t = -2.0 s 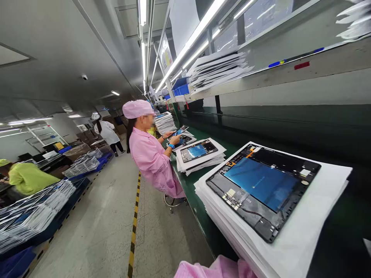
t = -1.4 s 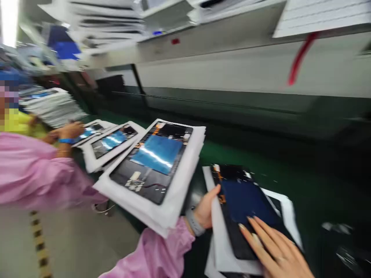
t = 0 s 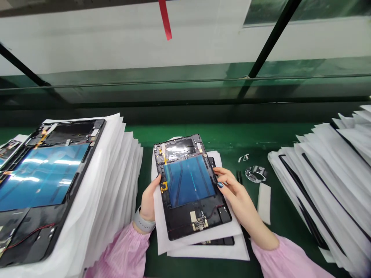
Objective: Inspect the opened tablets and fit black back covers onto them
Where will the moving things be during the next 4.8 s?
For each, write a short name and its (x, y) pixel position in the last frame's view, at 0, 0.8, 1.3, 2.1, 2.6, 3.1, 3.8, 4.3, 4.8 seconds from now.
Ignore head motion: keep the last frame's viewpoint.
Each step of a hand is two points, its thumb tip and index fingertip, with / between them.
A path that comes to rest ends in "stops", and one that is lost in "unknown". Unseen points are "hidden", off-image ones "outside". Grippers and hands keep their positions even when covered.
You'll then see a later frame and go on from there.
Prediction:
opened tablet with white protective sheet: (190, 186) (197, 172) (200, 184) (204, 201) (202, 208) (204, 212) (205, 215) (203, 219) (207, 211)
right hand: (218, 183)/(218, 187) (225, 194)/(221, 187) unknown

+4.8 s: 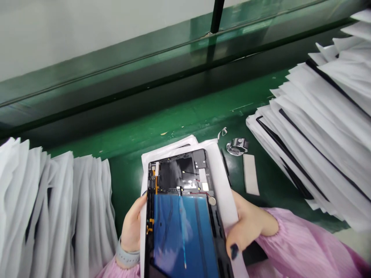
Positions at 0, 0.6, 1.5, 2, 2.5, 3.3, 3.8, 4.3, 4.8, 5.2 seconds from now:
opened tablet with white protective sheet: (183, 225) (179, 217) (179, 218) (179, 218) (179, 218) (173, 216) (174, 217) (182, 198) stops
left hand: (152, 196)/(154, 194) (127, 210)/(137, 204) (126, 213)/(140, 197) (127, 211)/(142, 191) (128, 209)/(141, 190) (130, 198)/(144, 190) (130, 199)/(142, 187) (142, 189)/(145, 180) (149, 190)/(144, 178) (149, 189)/(144, 183)
right hand: (223, 243)/(198, 190) (201, 189)/(193, 185) (202, 189)/(203, 195) (201, 188)/(195, 189) (199, 187)/(191, 187) (192, 181)/(189, 176) (192, 180)/(192, 179) (199, 173)/(201, 175) (203, 171)/(201, 167) (231, 149)/(230, 140)

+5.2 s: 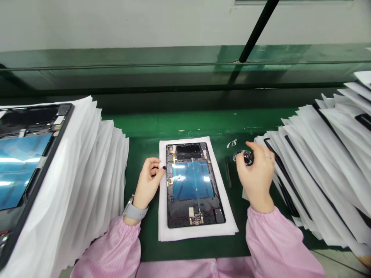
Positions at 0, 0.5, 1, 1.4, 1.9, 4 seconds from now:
black-backed tablet with white protective sheet: (366, 78) (366, 78) (366, 78) (366, 78) (366, 78) outside
left hand: (164, 168)/(160, 163) (166, 171)/(162, 175) stops
right hand: (241, 153)/(241, 147) (250, 151)/(245, 148) (249, 150)/(246, 146) (227, 207)/(226, 205) (224, 216)/(225, 216) unknown

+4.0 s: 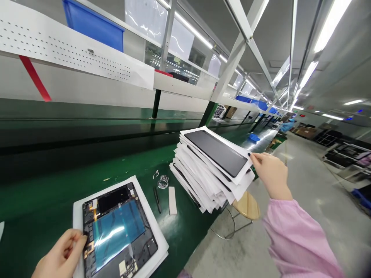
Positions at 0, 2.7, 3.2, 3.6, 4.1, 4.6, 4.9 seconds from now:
black-backed tablet with white protective sheet: (216, 151) (80, 177) (92, 184) (100, 183) (102, 182) (97, 197) (92, 193)
right hand: (252, 157)/(249, 160) (120, 163)/(118, 167) (109, 167)/(108, 168) (112, 162)/(112, 166) (122, 152)/(126, 164) (92, 182)/(90, 185) (102, 172)/(98, 171)

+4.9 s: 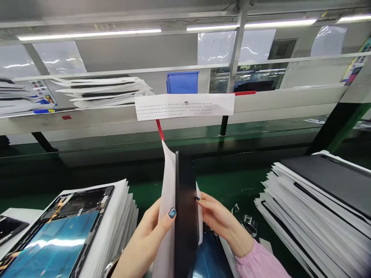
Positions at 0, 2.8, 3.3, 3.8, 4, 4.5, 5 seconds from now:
black-backed tablet with white protective sheet: (185, 215) (193, 233) (193, 231) (182, 214) (179, 210) (178, 197) (186, 201)
right hand: (196, 200)/(191, 196) (245, 245)/(248, 254) (248, 238)/(264, 262) (239, 195)/(242, 201) (223, 202)/(227, 218) (212, 196)/(203, 184) (214, 221)/(195, 207)

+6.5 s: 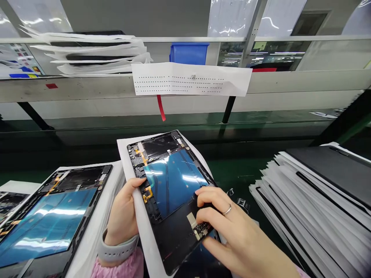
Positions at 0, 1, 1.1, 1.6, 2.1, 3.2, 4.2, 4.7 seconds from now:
black-backed tablet with white protective sheet: (173, 193) (186, 202) (187, 203) (196, 210) (209, 217) (217, 219) (211, 214) (209, 212)
left hand: (148, 180)/(151, 174) (150, 188)/(159, 182) (154, 189)/(161, 184) (160, 192)/(160, 198) (161, 214)/(168, 204) (173, 221)/(180, 204) (172, 218)/(175, 205) (170, 216)/(170, 205)
right hand: (206, 224)/(201, 233) (220, 181)/(214, 181) (220, 178)/(215, 169) (217, 185)/(206, 181) (233, 204)/(225, 177) unknown

